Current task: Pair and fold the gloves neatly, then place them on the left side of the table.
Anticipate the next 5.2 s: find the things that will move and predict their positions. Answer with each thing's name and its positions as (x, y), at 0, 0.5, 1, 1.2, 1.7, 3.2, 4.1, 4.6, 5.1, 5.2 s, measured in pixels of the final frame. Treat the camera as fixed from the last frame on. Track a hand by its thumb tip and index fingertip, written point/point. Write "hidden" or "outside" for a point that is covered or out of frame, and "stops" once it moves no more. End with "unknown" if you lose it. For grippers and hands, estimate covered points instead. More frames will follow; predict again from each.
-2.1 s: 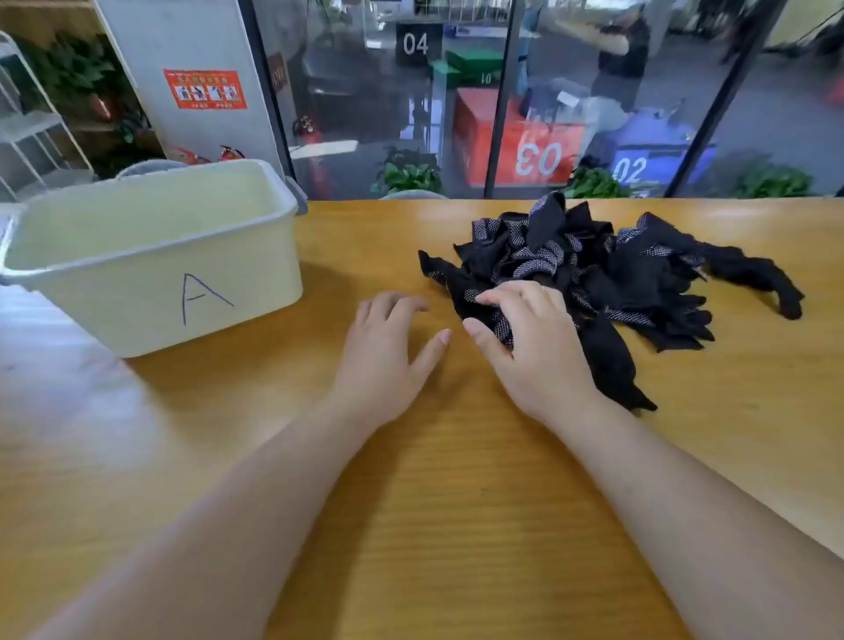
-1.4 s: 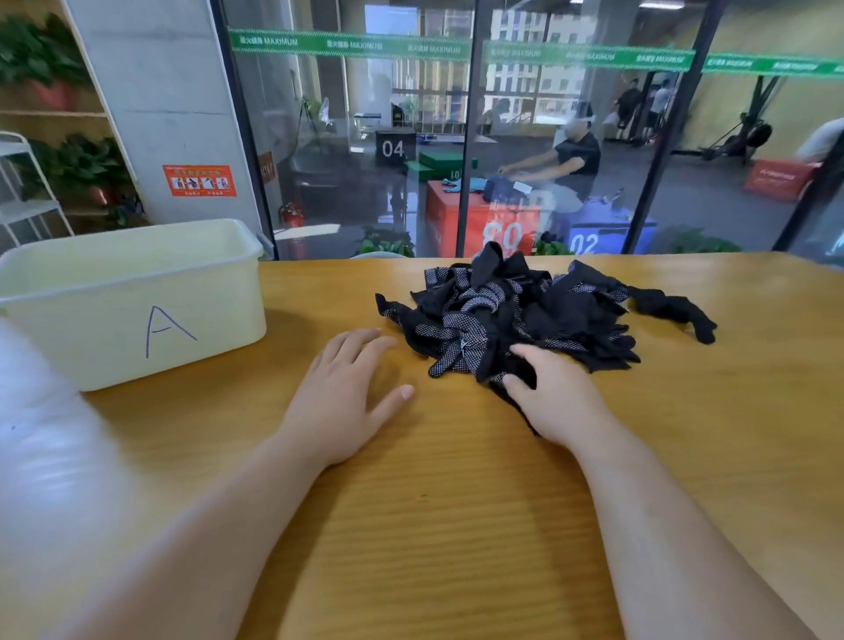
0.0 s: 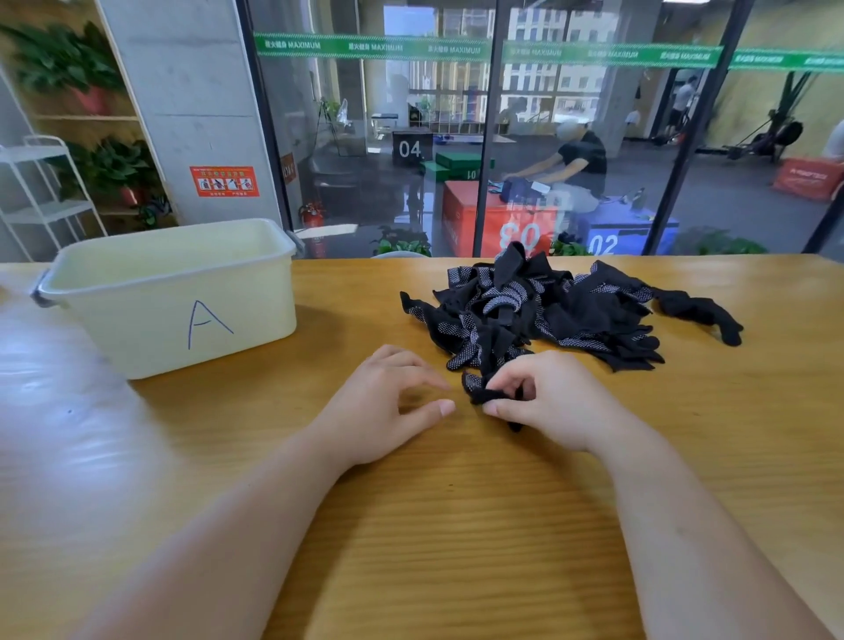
black dotted work glove: (494, 379) (413, 378) (373, 311) (364, 384) (374, 404) (367, 414) (367, 414) (367, 414) (354, 406) (347, 402)
black dotted work glove: hidden (462, 339) (462, 339) (462, 339) (462, 339) (445, 376) (416, 287) (446, 386) (434, 401) (431, 401)
left hand: (451, 403)/(450, 389) (399, 354)/(408, 368) (361, 304)/(370, 292) (402, 428)/(389, 406) (396, 410)/(392, 367) (382, 400)/(382, 372) (354, 368)/(366, 353) (359, 375)/(372, 365) (383, 416)/(368, 375) (372, 409)/(359, 369)
right hand: (484, 407)/(488, 398) (450, 376)/(427, 351) (494, 348)/(482, 325) (489, 354)/(476, 338) (516, 351)/(510, 330) (457, 408)/(452, 395) (505, 264)/(459, 252) (499, 396)/(479, 387) (434, 438)/(416, 405) (429, 437)/(413, 403)

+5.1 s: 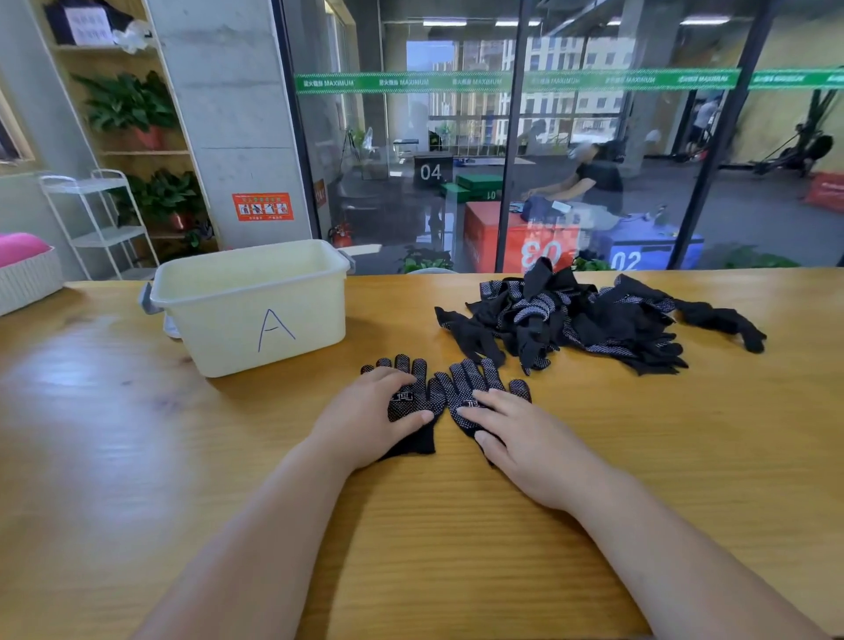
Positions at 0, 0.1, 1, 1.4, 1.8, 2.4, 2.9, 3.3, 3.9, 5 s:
black dotted work glove: (409, 400) (402, 397) (362, 374) (362, 374) (362, 374) (362, 374) (370, 361) (390, 353) (400, 351) (400, 351)
black dotted work glove: (480, 395) (478, 394) (450, 407) (445, 411) (445, 411) (445, 411) (445, 411) (445, 411) (458, 413) (390, 448)
black dotted work glove: (531, 348) (531, 348) (531, 348) (513, 367) (526, 392) (526, 405) (528, 400) (524, 394) (523, 402) (491, 492)
left hand: (432, 411)/(416, 376) (422, 405)/(408, 370) (437, 407)/(437, 376) (448, 412)/(448, 388) (440, 397)/(441, 393) (445, 410)/(443, 396) (412, 382)/(395, 370) (428, 388)/(414, 366) (463, 402)/(462, 363) (410, 435)/(394, 394)
right hand: (479, 429)/(460, 402) (474, 428)/(458, 400) (490, 379)/(497, 367) (535, 383)/(520, 359) (525, 357)/(530, 382) (516, 413)/(507, 391) (505, 405)/(509, 373) (493, 408)/(500, 372) (496, 402)/(501, 368) (466, 427)/(464, 393)

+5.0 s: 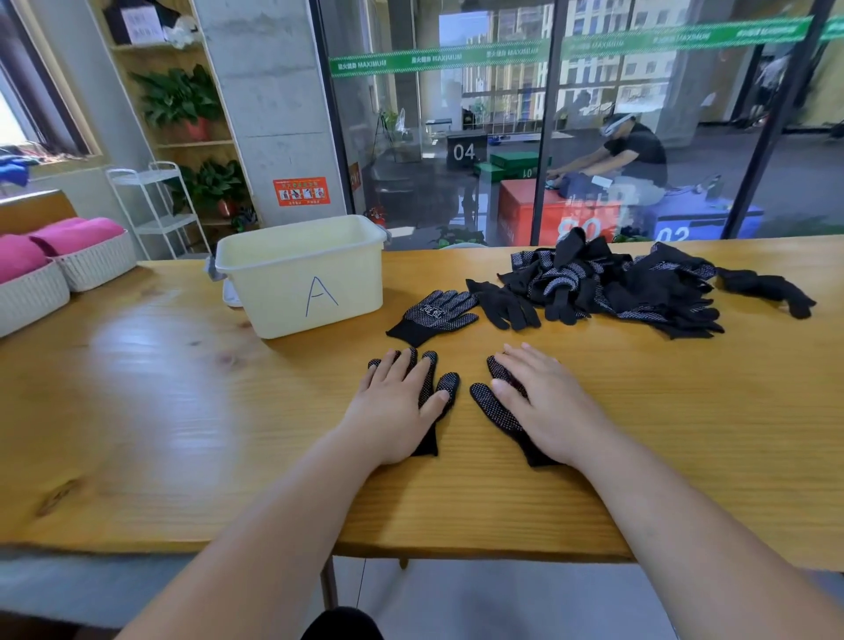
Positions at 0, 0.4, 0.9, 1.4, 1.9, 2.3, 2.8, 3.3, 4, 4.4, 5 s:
black dotted work glove: (425, 396) (411, 392) (410, 388) (488, 377) (529, 372) (548, 357) (518, 338) (494, 358) (497, 384) (497, 389) (498, 392)
left hand: (443, 386)/(428, 352) (426, 415)/(427, 410) (423, 410)/(416, 410) (485, 359)/(484, 364) (486, 398)/(479, 369) (497, 420)/(480, 370) (483, 422)/(461, 375) (486, 428)/(458, 378) (492, 435)/(452, 342) (493, 444)/(451, 343) (491, 443)/(471, 370)
right hand: (495, 378)/(494, 350) (508, 399)/(488, 394) (511, 403)/(495, 395) (504, 386)/(501, 373) (576, 348)/(568, 341) (603, 316)/(593, 299) (537, 272)/(526, 256) (508, 381)/(501, 370) (505, 419)/(499, 405) (514, 429)/(505, 420) (509, 433)/(509, 431)

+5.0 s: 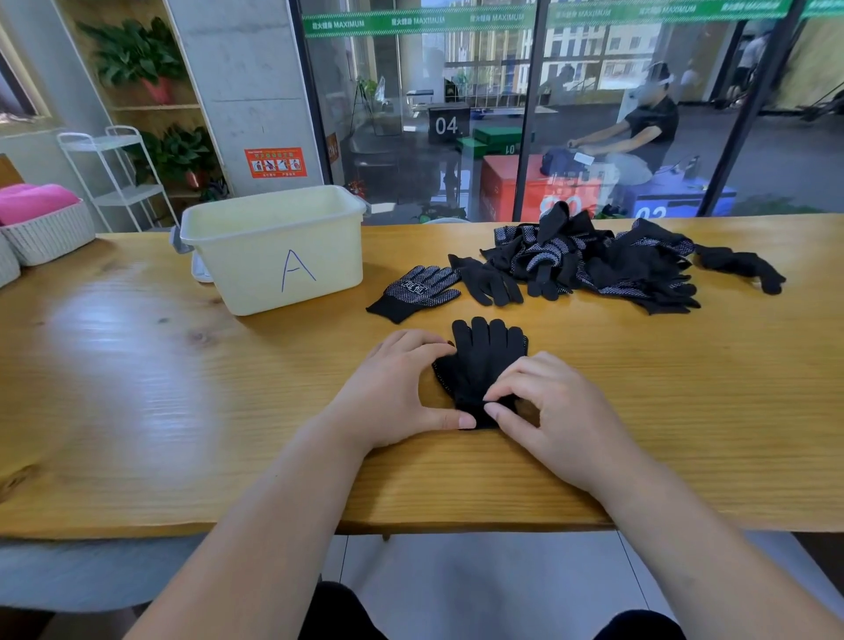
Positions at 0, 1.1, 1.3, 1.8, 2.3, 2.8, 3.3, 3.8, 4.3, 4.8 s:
black dotted work glove: (481, 367) (487, 367) (488, 367) (489, 366) (490, 369) (477, 375) (475, 359) (463, 360) (464, 364) (471, 367)
black dotted work glove: (477, 399) (477, 399) (477, 399) (477, 399) (477, 399) (477, 399) (477, 399) (477, 399) (477, 399) (461, 362)
left hand: (474, 418)/(453, 345) (479, 418)/(479, 398) (479, 414)/(480, 402) (484, 390)/(479, 392) (478, 393)/(477, 374) (461, 377)/(451, 345) (414, 351)/(415, 329) (414, 345)/(418, 337) (448, 375)/(444, 344) (456, 396)/(453, 381)
right hand: (492, 408)/(491, 406) (521, 329)/(523, 326) (523, 320)/(527, 325) (528, 319)/(528, 322) (506, 314)/(512, 316) (454, 347)/(472, 328) (425, 354)/(447, 316) (424, 348)/(444, 316) (480, 373)/(473, 337) (487, 424)/(483, 403)

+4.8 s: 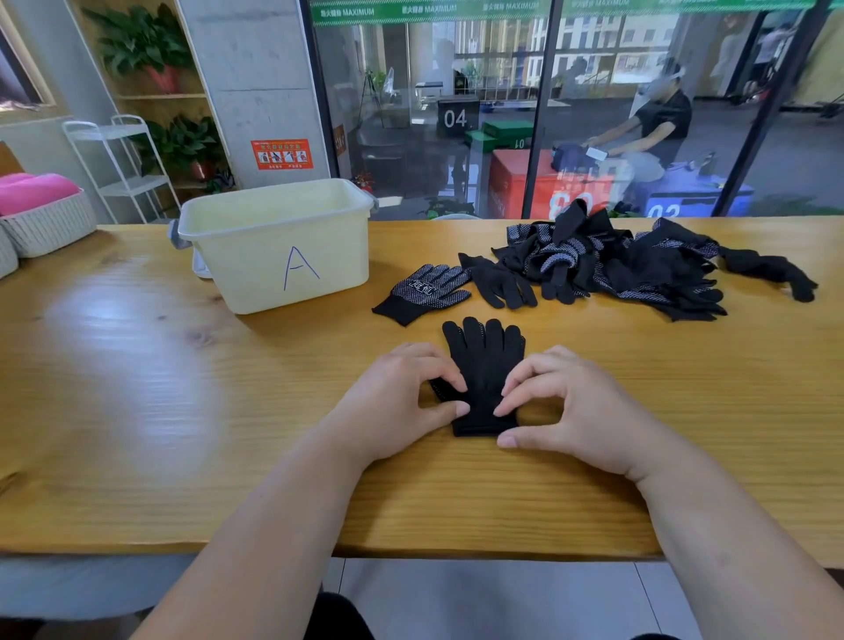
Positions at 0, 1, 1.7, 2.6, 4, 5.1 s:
black dotted work glove: (483, 376) (486, 371) (484, 375) (484, 371) (499, 373) (461, 385)
black dotted work glove: (483, 387) (490, 378) (486, 380) (486, 374) (500, 373) (461, 388)
left hand: (467, 407)/(464, 391) (470, 384)/(460, 372) (476, 401)/(470, 378) (458, 368)/(464, 348) (480, 386)/(488, 353) (435, 389)/(448, 356)
right hand: (501, 441)/(497, 417) (506, 382)/(513, 370) (496, 407)/(493, 378) (512, 372)/(513, 345) (528, 371)/(511, 353) (488, 378)/(463, 360)

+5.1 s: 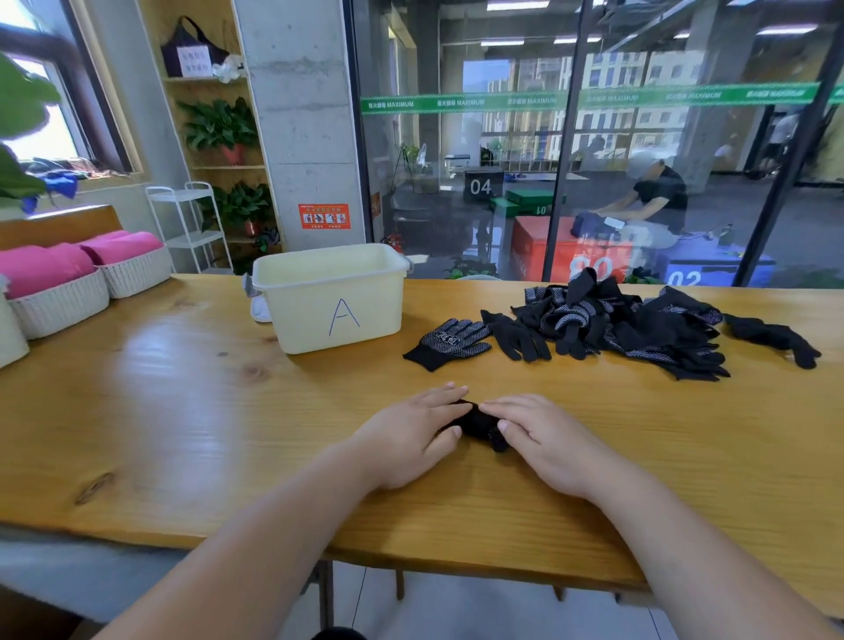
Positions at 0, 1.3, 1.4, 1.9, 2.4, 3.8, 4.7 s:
black dotted work glove: (480, 425) (251, 395) (241, 390) (217, 380) (206, 387) stops
black dotted work glove: (480, 425) (251, 395) (241, 390) (217, 380) (206, 387) stops
black work glove: (516, 335) (516, 335) (516, 335) (516, 335) (516, 335) (513, 340) (510, 374)
left hand: (457, 425)/(469, 398) (202, 371)/(207, 357) (194, 371)/(197, 356) (171, 371)/(169, 358) (305, 364)/(296, 338) (477, 363)/(463, 345) (504, 334)/(494, 311)
right hand: (503, 419)/(482, 402) (242, 409)/(257, 377) (228, 406)/(244, 375) (214, 395)/(228, 363) (366, 378)/(379, 346) (499, 368)/(517, 362) (539, 355)/(526, 344)

